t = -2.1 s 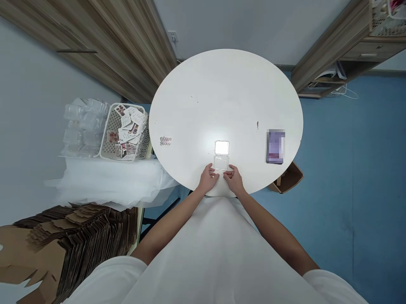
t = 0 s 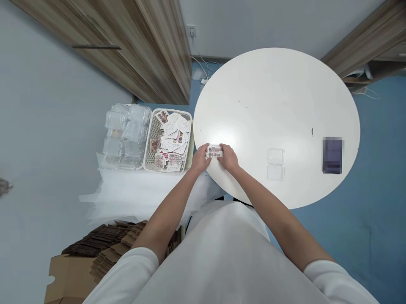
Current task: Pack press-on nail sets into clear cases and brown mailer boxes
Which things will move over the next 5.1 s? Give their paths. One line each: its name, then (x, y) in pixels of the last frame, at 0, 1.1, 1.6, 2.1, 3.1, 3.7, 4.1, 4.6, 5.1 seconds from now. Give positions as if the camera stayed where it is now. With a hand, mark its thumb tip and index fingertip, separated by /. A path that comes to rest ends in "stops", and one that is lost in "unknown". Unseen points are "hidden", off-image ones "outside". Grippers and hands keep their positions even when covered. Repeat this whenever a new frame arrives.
clear plastic hinged case: (275, 165) (275, 165) (275, 165) (276, 164) (284, 169) (299, 176) (299, 184) (304, 186) (302, 184)
card of pink press-on nails: (215, 152) (284, 178) (277, 174) (276, 173) (283, 179) (300, 188) (299, 189) (305, 188) (303, 185)
left hand: (209, 158)/(210, 145) (278, 187)/(277, 170) (271, 184)/(270, 167) (269, 181)/(269, 167) (276, 178)/(271, 170) (291, 190)/(279, 172) (288, 187)/(281, 177) (291, 186)/(289, 177) (299, 193)/(283, 172)
right hand: (220, 158)/(219, 146) (285, 186)/(285, 169) (280, 183)/(279, 167) (278, 182)/(277, 166) (294, 182)/(290, 170) (314, 172)/(302, 165) (317, 178)/(307, 171) (318, 183)/(309, 173) (320, 190)/(309, 174)

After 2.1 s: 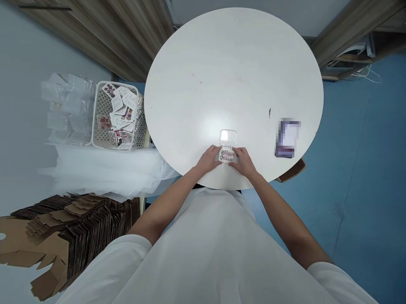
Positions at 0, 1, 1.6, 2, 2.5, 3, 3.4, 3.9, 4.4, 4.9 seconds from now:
clear plastic hinged case: (228, 146) (221, 150) (224, 156) (220, 163) (223, 165) (224, 163) (230, 167) (235, 167) (212, 163) (168, 141)
card of pink press-on nails: (227, 155) (220, 160) (224, 168) (220, 168) (223, 167) (224, 165) (230, 168) (235, 168) (213, 164) (168, 142)
left hand: (220, 163)/(222, 149) (212, 159)/(214, 151) (212, 169)/(213, 152) (209, 167)/(212, 157) (207, 164)/(215, 157) (217, 172)/(216, 153) (222, 176)/(223, 175) (230, 175)/(229, 162) (208, 174)/(202, 154) (165, 152)/(159, 135)
right hand: (229, 165)/(231, 149) (230, 164)/(232, 151) (237, 152)/(233, 145) (235, 157)/(231, 151) (237, 163)/(232, 153) (237, 169)/(237, 154) (240, 174)/(239, 164) (245, 176)/(248, 157) (221, 174)/(221, 150) (176, 150)/(176, 131)

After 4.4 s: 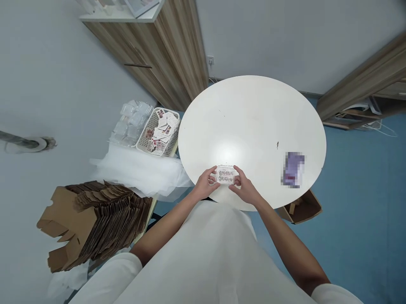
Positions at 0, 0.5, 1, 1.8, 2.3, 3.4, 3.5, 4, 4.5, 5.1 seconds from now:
clear plastic hinged case: (225, 175) (193, 153) (187, 147) (187, 142) stops
card of pink press-on nails: (225, 176) (193, 154) (186, 148) (187, 142) stops
left hand: (220, 184)/(218, 166) (189, 161)/(187, 148) (183, 155)/(182, 144) (183, 152)/(182, 142) (183, 152)/(180, 142) (157, 186)/(155, 181) (153, 183)/(151, 179) (145, 173)/(146, 170) (141, 176)/(147, 175) (141, 173)/(147, 172)
right hand: (231, 185)/(234, 166) (197, 161)/(200, 147) (189, 155)/(195, 142) (187, 150)/(195, 143) (187, 151)/(196, 143) (171, 181)/(169, 176) (160, 178)/(158, 171) (148, 169)/(148, 167) (142, 170)/(147, 160) (145, 161)/(145, 160)

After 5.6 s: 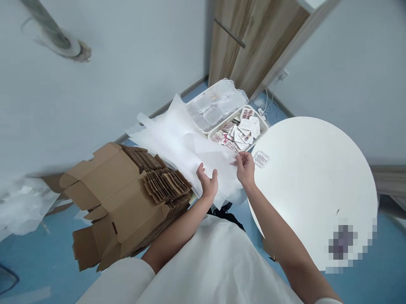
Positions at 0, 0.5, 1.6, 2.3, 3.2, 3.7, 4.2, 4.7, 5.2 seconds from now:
clear plastic hinged case: (261, 159) (261, 159) (261, 159) (261, 159) (261, 160) (288, 193) (289, 223) (286, 222) (285, 220)
card of pink press-on nails: (261, 159) (261, 159) (261, 159) (261, 159) (260, 160) (287, 193) (288, 224) (286, 223) hidden
white foam wrapping sheet: (214, 165) (269, 182) (287, 207) (291, 209) stops
left hand: (214, 171)/(203, 164) (261, 193)/(246, 177) (274, 220)/(279, 209) (278, 222)/(284, 213) (255, 166)/(254, 155) (278, 196)/(283, 187) (281, 225)/(285, 219) (277, 229)/(284, 221) (275, 231)/(284, 222)
right hand: (240, 157)/(239, 153) (307, 203)/(308, 203) (292, 234)/(293, 224) (299, 233)/(304, 224) (267, 172)/(267, 164) (294, 209)/(294, 199) (294, 240)/(293, 229) (282, 238)/(289, 226) (287, 233)/(284, 225)

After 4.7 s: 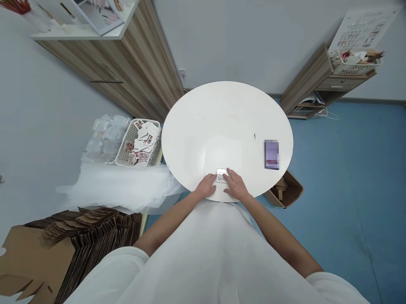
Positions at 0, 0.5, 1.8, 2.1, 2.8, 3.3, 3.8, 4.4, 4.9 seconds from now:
white foam wrapping sheet: (223, 167) (223, 167) (222, 165) (222, 162) (220, 163) (223, 163) (220, 162) (217, 162) (216, 163)
left hand: (214, 187)/(218, 176) (214, 190)/(218, 177) (216, 181)/(219, 177) (215, 172)/(217, 170) (219, 185)/(224, 173) (217, 186)/(226, 173) (220, 187)/(227, 173) (219, 181)/(222, 170) (207, 180)/(200, 174)
right hand: (225, 190)/(223, 176) (227, 182)/(222, 179) (230, 182)/(226, 177) (230, 170)/(227, 169) (229, 166)/(228, 165) (244, 169)/(249, 165) (230, 172)/(242, 169) (226, 166)/(223, 168) (224, 174)/(222, 168)

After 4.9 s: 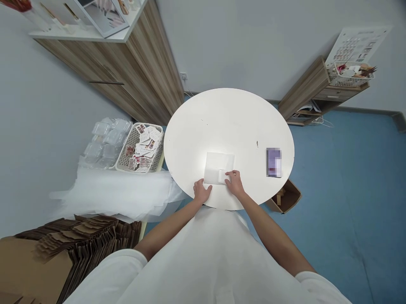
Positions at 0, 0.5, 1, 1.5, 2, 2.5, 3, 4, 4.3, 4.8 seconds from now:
white foam wrapping sheet: (219, 169) (217, 170) (221, 169) (220, 171) (219, 172) (219, 182) (221, 178) (222, 174) (222, 174) (208, 168)
left hand: (210, 187)/(203, 180) (210, 180)/(200, 176) (220, 183)/(217, 184) (217, 184)/(221, 184) (217, 185)/(219, 175) (213, 202)/(219, 182) (218, 186)/(219, 182) (216, 178)/(217, 174) (216, 181)/(213, 174) (204, 176)/(201, 168)
right hand: (227, 181)/(225, 175) (224, 183)/(223, 176) (222, 183)/(222, 179) (223, 179)/(224, 175) (223, 180)/(222, 172) (230, 192)/(220, 182) (225, 189)/(222, 185) (226, 187)/(225, 175) (225, 189)/(226, 175) (209, 180)/(212, 169)

